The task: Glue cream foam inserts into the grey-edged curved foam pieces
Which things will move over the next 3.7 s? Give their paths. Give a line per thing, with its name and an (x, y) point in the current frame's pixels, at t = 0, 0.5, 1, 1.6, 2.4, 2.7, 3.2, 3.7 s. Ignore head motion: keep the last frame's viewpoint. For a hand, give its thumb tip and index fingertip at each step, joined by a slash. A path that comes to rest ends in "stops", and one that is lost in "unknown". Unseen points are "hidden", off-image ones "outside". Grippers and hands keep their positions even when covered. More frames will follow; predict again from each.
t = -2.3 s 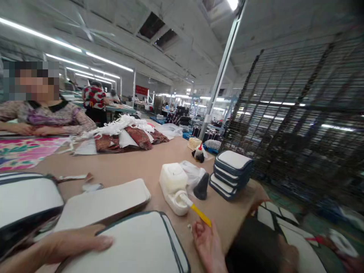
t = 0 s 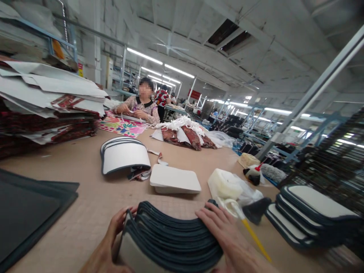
stack of grey-edged curved foam pieces: (171, 239) (175, 232) (178, 226) (181, 232) (180, 271) (159, 246) (159, 240) (157, 239)
right hand: (206, 238)/(195, 214) (246, 211)/(222, 195) (222, 222)/(214, 209) outside/(190, 217) outside/(195, 243) (196, 235)/(172, 216) (149, 235)/(146, 206) (151, 241)/(149, 212)

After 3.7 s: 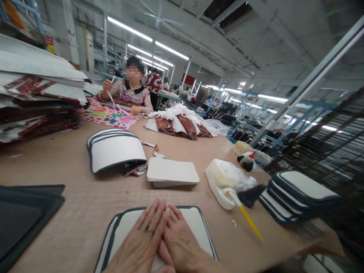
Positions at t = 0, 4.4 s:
stack of grey-edged curved foam pieces: (158, 241) (183, 145)
grey-edged curved foam piece: (118, 152) (116, 160)
left hand: (173, 264)/(172, 213) (98, 160)/(89, 152)

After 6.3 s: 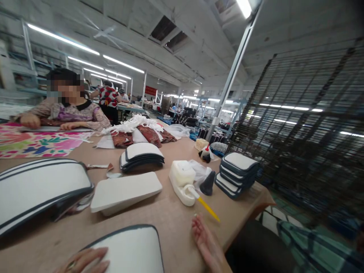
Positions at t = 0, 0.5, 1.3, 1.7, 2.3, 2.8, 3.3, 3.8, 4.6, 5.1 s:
yellow-handled glue brush: (206, 206) (208, 204) (135, 165) (108, 168) (141, 165) (156, 159) (100, 184) (149, 177) (142, 209) (86, 251)
right hand: (198, 217)/(196, 218) (209, 200)/(209, 203) (129, 165)/(132, 167) (99, 171)/(106, 174) (137, 168)/(139, 170) (150, 161)/(153, 164) (93, 192)/(98, 195) (145, 182)/(147, 184) (135, 207)/(139, 207) (79, 258)/(87, 261)

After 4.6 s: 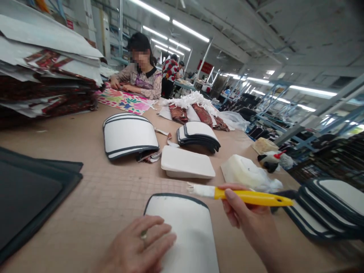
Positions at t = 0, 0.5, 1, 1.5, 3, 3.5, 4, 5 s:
yellow-handled glue brush: (242, 197) (176, 199) (227, 214) (249, 260) outside (256, 209) (215, 166) (220, 170)
left hand: (160, 256)/(173, 239) (167, 266)/(171, 260) outside/(173, 257) (143, 246)/(175, 218) (152, 233)/(172, 218) (164, 178)/(176, 169) (160, 167)/(172, 154) (159, 162)/(174, 159)
right hand: (224, 188)/(219, 187) (163, 198)/(165, 203) (213, 211)/(215, 217) (220, 247)/(219, 250) outside (245, 196)/(231, 186) (209, 170)/(205, 161) (212, 172)/(209, 164)

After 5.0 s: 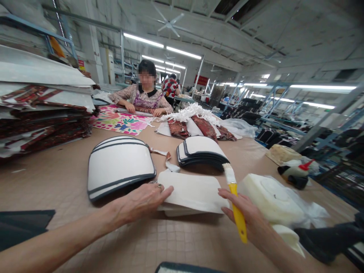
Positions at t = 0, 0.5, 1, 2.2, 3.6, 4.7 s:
yellow-handled glue brush: (236, 205) (255, 188) hidden outside outside outside
grey-edged curved foam piece: (188, 269) (188, 269) (188, 269) (188, 269) outside outside
cream foam insert: (192, 192) (202, 173) outside outside outside outside
left hand: (153, 198)/(172, 192) (163, 163)/(169, 145) outside/(163, 208) outside unknown
right hand: (226, 208)/(219, 196) (241, 187)/(239, 174) unknown

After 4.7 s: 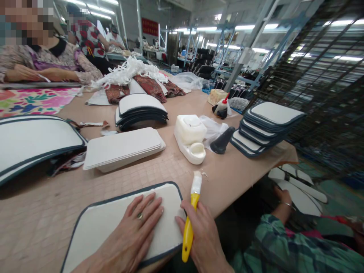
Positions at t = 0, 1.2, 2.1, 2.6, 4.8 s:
yellow-handled glue brush: (191, 218) hidden (186, 205) (169, 217) (157, 195)
cream foam insert: (130, 227) (124, 229) (127, 232) (121, 236) (127, 223)
grey-edged curved foam piece: (33, 146) (33, 146) (33, 146) (33, 146) (6, 159)
left hand: (148, 231)/(167, 211) (110, 261)/(100, 215) (111, 249)/(117, 214) (112, 249)/(116, 213) outside

